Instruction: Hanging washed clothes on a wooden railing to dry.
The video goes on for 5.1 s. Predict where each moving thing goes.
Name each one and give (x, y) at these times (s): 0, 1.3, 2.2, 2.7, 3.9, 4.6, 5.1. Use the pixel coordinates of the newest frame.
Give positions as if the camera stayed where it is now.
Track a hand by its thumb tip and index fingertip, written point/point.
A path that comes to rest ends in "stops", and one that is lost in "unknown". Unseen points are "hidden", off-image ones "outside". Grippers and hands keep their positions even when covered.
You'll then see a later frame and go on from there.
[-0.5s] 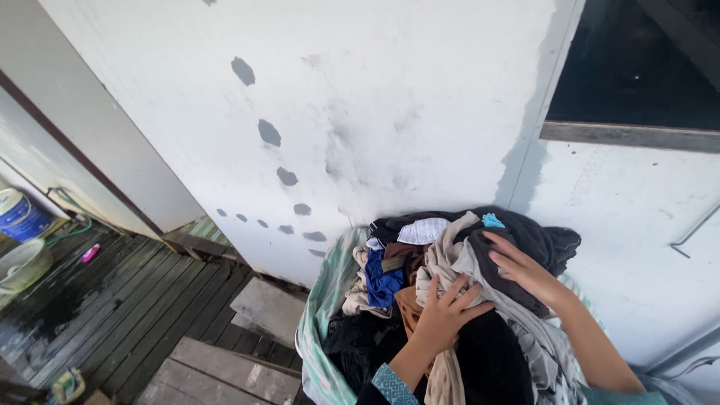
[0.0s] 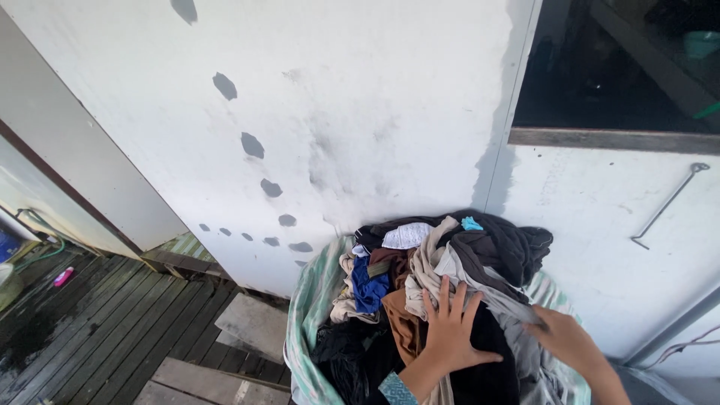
gray T-shirt: (531, 351) (289, 358) outside outside hidden hidden hidden
left hand: (495, 355)/(478, 295) (214, 313)/(212, 315) outside unknown
right hand: (525, 322)/(534, 309) (282, 241)/(278, 216) outside outside unknown

